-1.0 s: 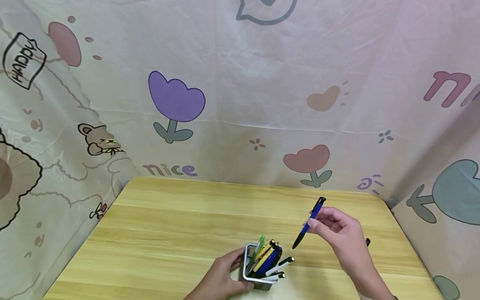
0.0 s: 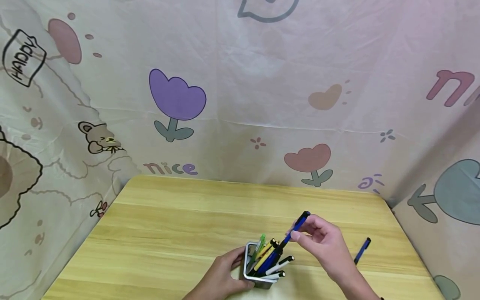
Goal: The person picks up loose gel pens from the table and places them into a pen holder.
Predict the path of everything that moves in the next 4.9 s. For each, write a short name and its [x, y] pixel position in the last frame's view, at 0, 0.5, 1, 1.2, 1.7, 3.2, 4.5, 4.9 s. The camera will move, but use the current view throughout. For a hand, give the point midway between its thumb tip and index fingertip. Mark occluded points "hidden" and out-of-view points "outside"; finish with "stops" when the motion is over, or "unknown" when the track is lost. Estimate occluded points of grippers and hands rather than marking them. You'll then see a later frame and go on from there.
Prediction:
blue gel pen with black grip: [289, 237] [281, 244] [272, 256] stops
blue gel pen with black grip: [361, 253] [361, 253] [361, 253] [361, 253] [361, 253] [359, 255] [357, 247] [343, 234]
right hand: [290, 234] [283, 240] [279, 238] [281, 238] [299, 229] [360, 245] [355, 235] [342, 220]

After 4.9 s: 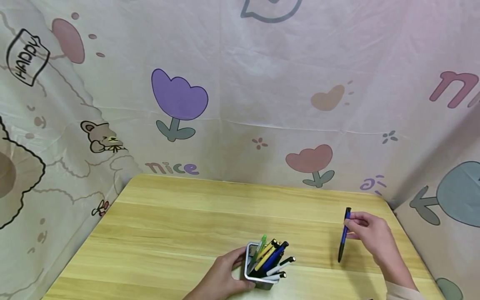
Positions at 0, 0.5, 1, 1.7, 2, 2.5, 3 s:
blue gel pen with black grip: [344, 235] [327, 224] [309, 224] [283, 230] [277, 238] [271, 257] [271, 257]
right hand: [344, 221] [328, 213] [315, 214] [284, 222] [277, 228] [275, 232] [280, 232]

